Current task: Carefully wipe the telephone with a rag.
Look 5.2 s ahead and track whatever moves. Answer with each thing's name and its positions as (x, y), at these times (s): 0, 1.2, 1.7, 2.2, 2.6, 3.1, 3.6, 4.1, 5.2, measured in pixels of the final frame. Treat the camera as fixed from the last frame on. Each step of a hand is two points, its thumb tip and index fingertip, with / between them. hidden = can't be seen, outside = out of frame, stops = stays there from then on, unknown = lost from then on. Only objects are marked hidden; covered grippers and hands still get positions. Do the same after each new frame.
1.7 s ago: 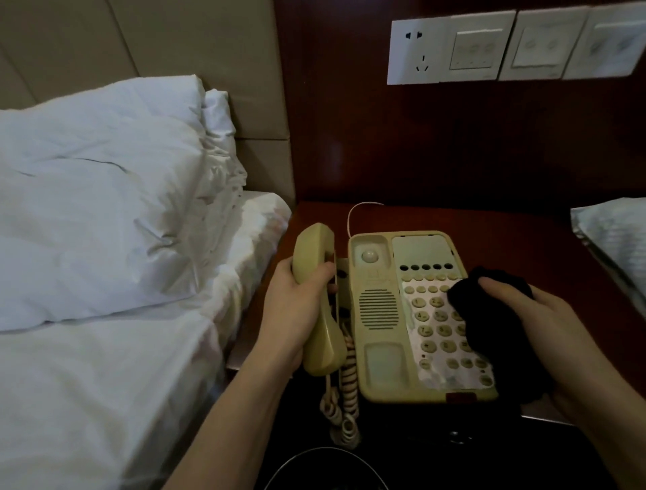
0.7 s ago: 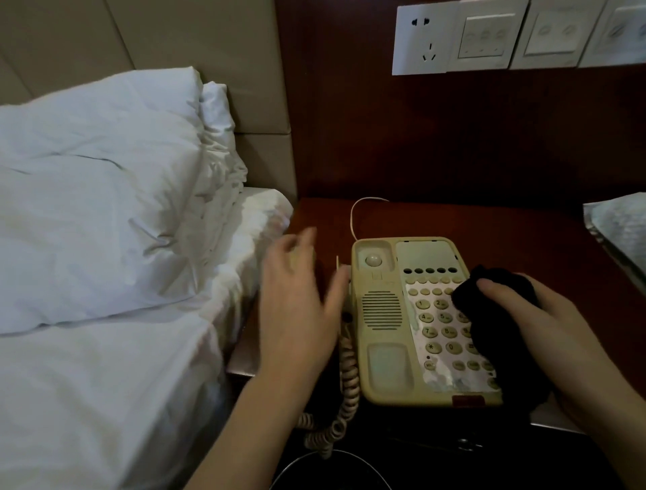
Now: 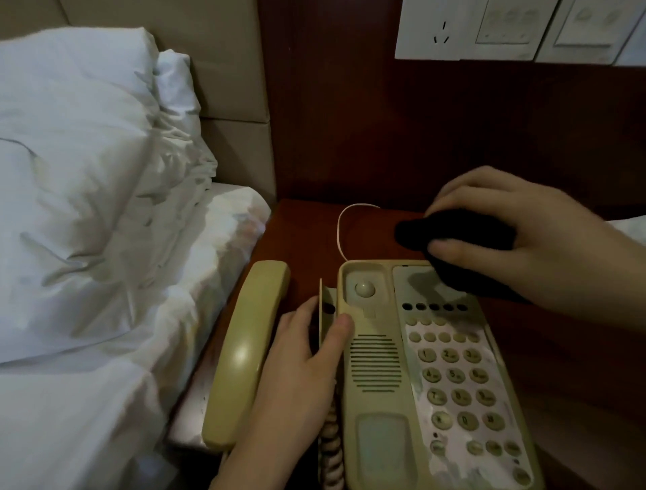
black rag: (466, 248) (380, 296) (378, 282) (386, 294) (394, 297) (459, 296) (414, 347) (447, 400) (395, 392)
left hand: (348, 304)/(342, 292) (342, 304)/(333, 286) (344, 305)/(331, 286) (350, 308)/(338, 290) (350, 308)/(343, 298) (357, 315)/(342, 291) (346, 323)/(332, 284) (348, 324)/(350, 283) (346, 325)/(351, 288)
right hand: (440, 245)/(412, 221) (372, 303)/(340, 297) (354, 286)/(338, 277) (350, 289)/(348, 281) (368, 291)/(363, 284) (417, 276)/(420, 236) (370, 327)/(363, 290) (392, 379)/(390, 353) (350, 371)/(347, 355)

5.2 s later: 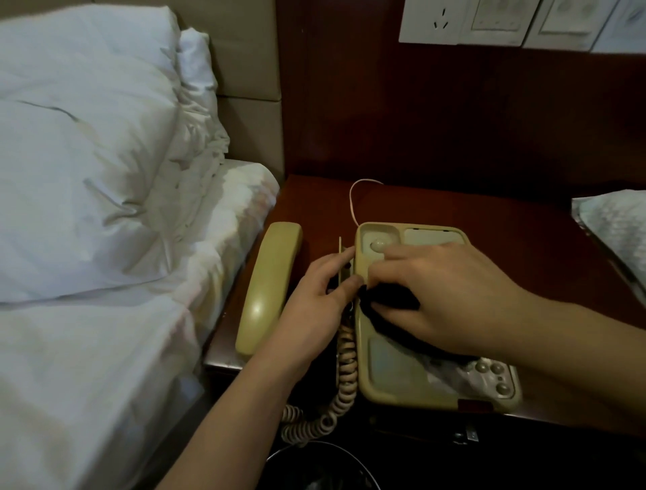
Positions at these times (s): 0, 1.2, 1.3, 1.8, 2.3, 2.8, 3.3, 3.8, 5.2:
black rag: (401, 313) (398, 278) (415, 287) (392, 301) (477, 295) (423, 366) (410, 344) (403, 344) (398, 355)
left hand: (356, 271)/(361, 241) (354, 266)/(355, 241) (354, 266)/(354, 241) (358, 269)/(359, 247) (365, 298)/(356, 261) (377, 323)/(362, 282) (364, 319)/(358, 281) stops
right hand: (363, 297)/(360, 288) (377, 282)/(366, 267) (387, 294)/(377, 280) (364, 306)/(348, 283) (447, 270)/(442, 250) (387, 365)/(382, 330) (383, 362)/(379, 316) (371, 346)/(377, 319) (367, 363)/(365, 333)

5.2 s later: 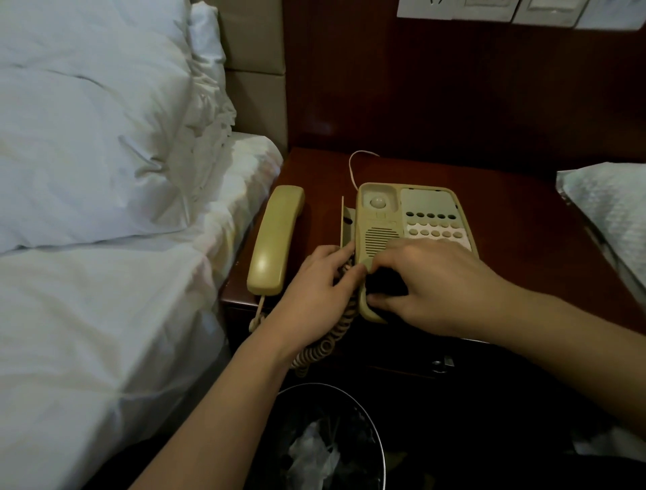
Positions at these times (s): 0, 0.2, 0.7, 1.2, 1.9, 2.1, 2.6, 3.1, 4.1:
black rag: (387, 288) (399, 274) (385, 290) (390, 291) (520, 267) (506, 277) (477, 195) (453, 206) (487, 186)
left hand: (359, 263)/(356, 236) (355, 258)/(361, 236) (358, 259)/(358, 236) (360, 260)/(361, 236) (390, 226)/(349, 193) (398, 229)/(344, 193) (388, 215)/(348, 177) (383, 216)/(346, 183) (386, 221)/(365, 189)
right hand: (361, 293)/(360, 273) (367, 261)/(377, 250) (354, 289)/(375, 285) (364, 298)/(361, 271) (495, 229)/(500, 233) (487, 237)/(478, 245) (464, 188)/(459, 169) (433, 212)/(417, 199) (458, 170)/(455, 156)

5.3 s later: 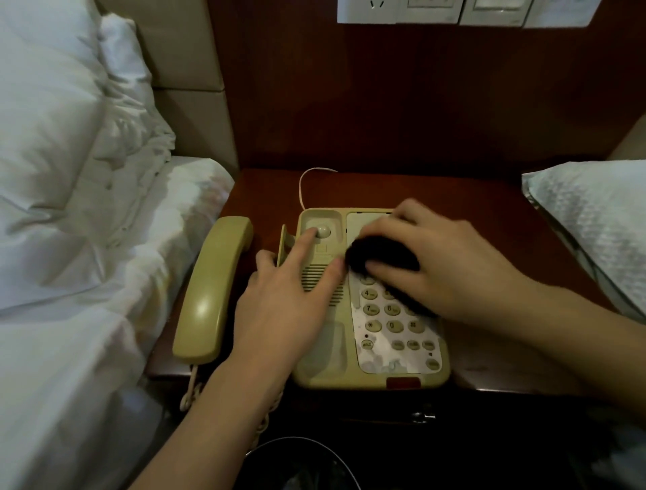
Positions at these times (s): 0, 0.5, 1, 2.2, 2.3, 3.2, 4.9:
beige telephone base with keypad: (367, 295) (367, 295) (367, 295) (367, 295) (367, 295) (367, 295) (287, 261)
black rag: (389, 263) (414, 266) (436, 308) (433, 406) (396, 398) (509, 370) (357, 282)
left hand: (340, 254)/(315, 218) (341, 255)/(314, 220) (341, 254)/(314, 220) (335, 261)/(308, 220) (334, 266)/(308, 222) (338, 267)/(282, 224) (274, 213)/(287, 207)
right hand: (364, 266)/(350, 231) (392, 269)/(374, 233) (423, 327)/(389, 283) (409, 447)/(390, 388) (387, 460)/(365, 397) (477, 378)/(472, 345) (398, 240)/(378, 232)

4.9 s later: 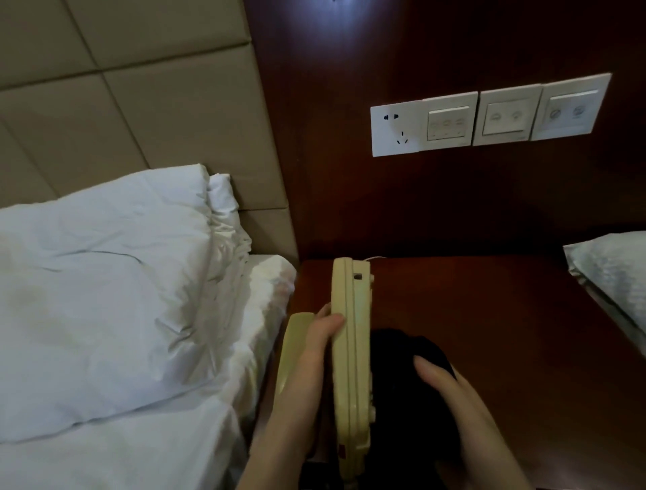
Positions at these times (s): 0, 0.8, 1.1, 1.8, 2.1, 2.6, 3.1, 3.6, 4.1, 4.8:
beige telephone base with keypad: (351, 364) (373, 359) (394, 363) (400, 363) (400, 361) (393, 359) (384, 350) (387, 361) (391, 360) (392, 358)
black rag: (409, 399) (438, 374) (421, 317) (424, 295) (426, 296) (413, 303) (410, 354) (416, 305) (404, 259) (426, 333)
left hand: (339, 325)/(347, 313) (370, 301)/(364, 284) (383, 305)/(371, 275) (392, 303)/(378, 272) (390, 302)/(376, 268) (382, 302)/(368, 268) (368, 293)/(365, 272) (390, 322)/(371, 285) (394, 321)/(385, 295) (385, 302)/(390, 296)
right hand: (437, 365)/(420, 359) (431, 347)/(437, 322) (391, 304)/(394, 270) (396, 287)/(402, 260) (401, 289)/(404, 262) (386, 306)/(388, 273) (376, 360)/(370, 322) (389, 302)/(382, 274) (380, 249)/(378, 237) (400, 329)/(385, 296)

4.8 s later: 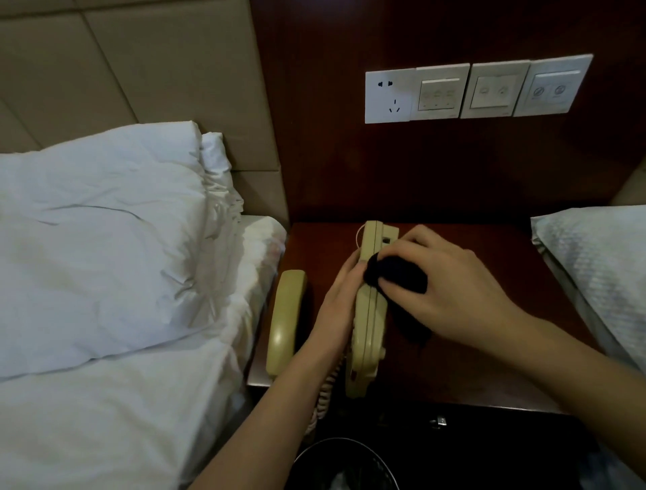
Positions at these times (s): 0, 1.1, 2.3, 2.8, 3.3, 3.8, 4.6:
beige telephone base with keypad: (370, 308) (358, 308) (376, 346) (381, 351) stops
black rag: (400, 285) (394, 317) (445, 333) (372, 303) (389, 290) (374, 308) (370, 305)
left hand: (367, 261)/(373, 256) (357, 261)/(351, 250) (349, 296)/(346, 291) (342, 291)/(352, 284) (349, 301)/(355, 298) (341, 297)/(352, 293) (335, 292)/(349, 287)
right hand: (379, 282)/(368, 255) (372, 322)/(369, 297) (439, 311)/(435, 295) (353, 295)/(357, 274) (371, 280)/(377, 265) (354, 295)/(357, 279) (347, 295)/(349, 278)

